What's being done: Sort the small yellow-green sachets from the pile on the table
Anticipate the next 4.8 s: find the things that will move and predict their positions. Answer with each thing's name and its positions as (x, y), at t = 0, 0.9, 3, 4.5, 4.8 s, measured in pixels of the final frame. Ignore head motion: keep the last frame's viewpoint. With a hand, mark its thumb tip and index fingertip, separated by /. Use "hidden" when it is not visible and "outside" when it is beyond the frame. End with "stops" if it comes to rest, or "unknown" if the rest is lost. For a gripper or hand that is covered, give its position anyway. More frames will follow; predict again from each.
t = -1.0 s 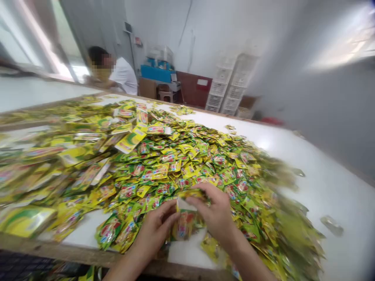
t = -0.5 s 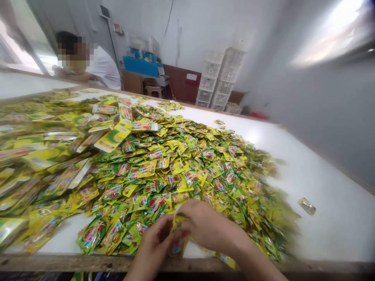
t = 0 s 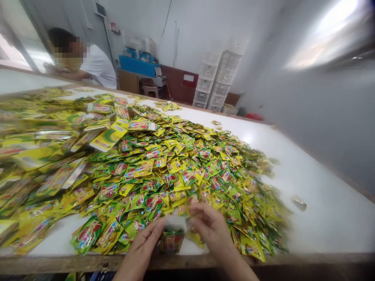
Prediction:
small yellow-green carton: (59, 178) (59, 178) (62, 183) (180, 231) (183, 233)
bunch of yellow-green sachets: hidden hidden (199, 179) (183, 207) (185, 212)
left hand: (167, 224)/(174, 217) (175, 220)/(177, 214) (98, 197)/(77, 183) (184, 218)/(179, 215) (186, 224)/(185, 215)
right hand: (188, 220)/(185, 214) (175, 221)/(178, 220) (196, 179)/(198, 173) (184, 207)/(184, 207) (188, 211)/(181, 208)

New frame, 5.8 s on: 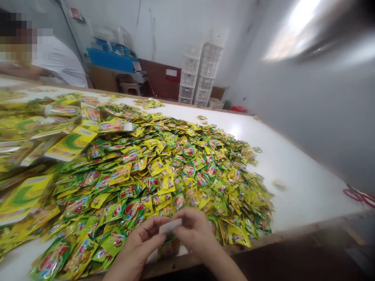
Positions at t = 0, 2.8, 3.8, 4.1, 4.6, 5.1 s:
small yellow-green carton: (71, 143) (78, 201) (159, 244) (154, 247) (158, 247) (153, 244)
left hand: (167, 230)/(170, 219) (62, 208)/(72, 195) (165, 241)/(164, 230) (164, 244)/(165, 231) (154, 242)/(161, 226) (151, 234)/(154, 227)

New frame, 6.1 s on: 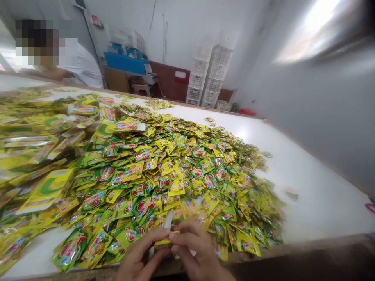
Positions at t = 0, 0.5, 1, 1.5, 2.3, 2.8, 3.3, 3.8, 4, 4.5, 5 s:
small yellow-green carton: (47, 190) (47, 190) (47, 190) (47, 190) (105, 248) (177, 234) (186, 236) (187, 238) (187, 234) (181, 234) (185, 232)
bunch of yellow-green sachets: hidden hidden hidden (205, 200) (191, 203) (184, 216) (192, 221) hidden hidden hidden hidden
left hand: (165, 247)/(168, 233) (169, 247)/(178, 229) unknown
right hand: (176, 248)/(169, 242) (204, 176)/(201, 161) (206, 196)/(211, 192) (212, 200)/(211, 195) (189, 208)/(190, 201) (183, 220)/(178, 213) (193, 228)/(186, 225) (193, 227)/(194, 235) (195, 225)/(193, 231) (181, 238)/(183, 230) (194, 221)/(194, 215)

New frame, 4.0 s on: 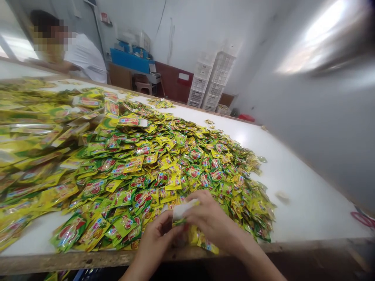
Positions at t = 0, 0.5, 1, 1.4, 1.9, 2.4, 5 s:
small yellow-green carton: (182, 224) (177, 224) (180, 223) (177, 232) (170, 228) (170, 227) hidden
left hand: (184, 227)/(186, 213) (177, 227)/(177, 216) (172, 216)/(175, 212) (178, 222)/(177, 220) (171, 212)/(172, 205) (170, 210)/(170, 208) (86, 138)/(89, 129)
right hand: (189, 216)/(187, 221) (176, 228)/(178, 221) (188, 213)/(189, 208) (180, 224)/(183, 221) (178, 211)/(175, 211) (175, 213)/(177, 212) (202, 185)/(202, 185)

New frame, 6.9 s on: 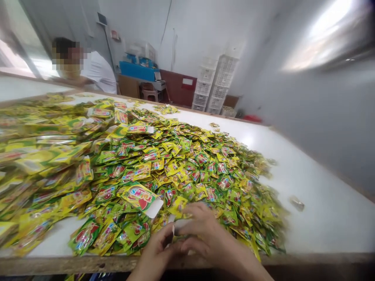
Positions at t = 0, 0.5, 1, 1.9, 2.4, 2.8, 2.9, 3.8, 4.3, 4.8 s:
small yellow-green carton: (182, 238) (180, 239) (179, 238) (182, 239) (143, 275) hidden hidden hidden hidden hidden
small yellow-green carton: (140, 198) (140, 198) (140, 198) (140, 198) (140, 198) (147, 203) (150, 206) (167, 208) (175, 223) (176, 232)
bunch of yellow-green sachets: hidden hidden hidden hidden hidden hidden hidden hidden (189, 211) (179, 213)
left hand: (183, 239)/(187, 225) (180, 229)/(184, 222) (179, 225)/(182, 218) (178, 242)/(190, 228) (138, 273)/(145, 254) unknown
right hand: (184, 239)/(181, 235) (185, 233)/(188, 231) (183, 227)/(183, 223) (166, 174)/(169, 166) (167, 192)/(169, 194) (132, 233)/(132, 228) (133, 235)/(136, 228) (175, 262)/(166, 253) (187, 212)/(184, 210) (185, 216)/(175, 213)

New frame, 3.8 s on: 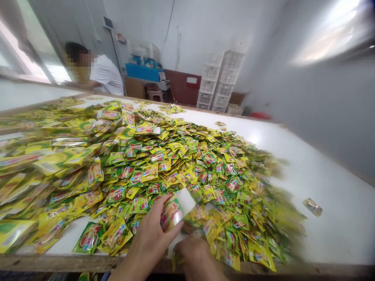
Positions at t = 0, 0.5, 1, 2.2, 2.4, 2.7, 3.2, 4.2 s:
small yellow-green carton: (176, 210) (185, 226) (186, 235) (188, 248) stops
bunch of yellow-green sachets: hidden (199, 214) (189, 216) hidden hidden hidden hidden hidden
left hand: (175, 219)/(170, 197) (187, 234)/(180, 217) (193, 236)/(191, 226) (187, 239)/(190, 235) (186, 231)/(189, 224) (187, 228)/(189, 224) (188, 244)/(194, 238) (189, 228)/(193, 232)
right hand: (186, 266)/(176, 256) (197, 216)/(194, 214) (195, 220)/(185, 217) (194, 235)/(192, 230) (194, 230)/(189, 228) (192, 229)/(191, 228) (196, 241)/(191, 238) (193, 236)/(193, 234)

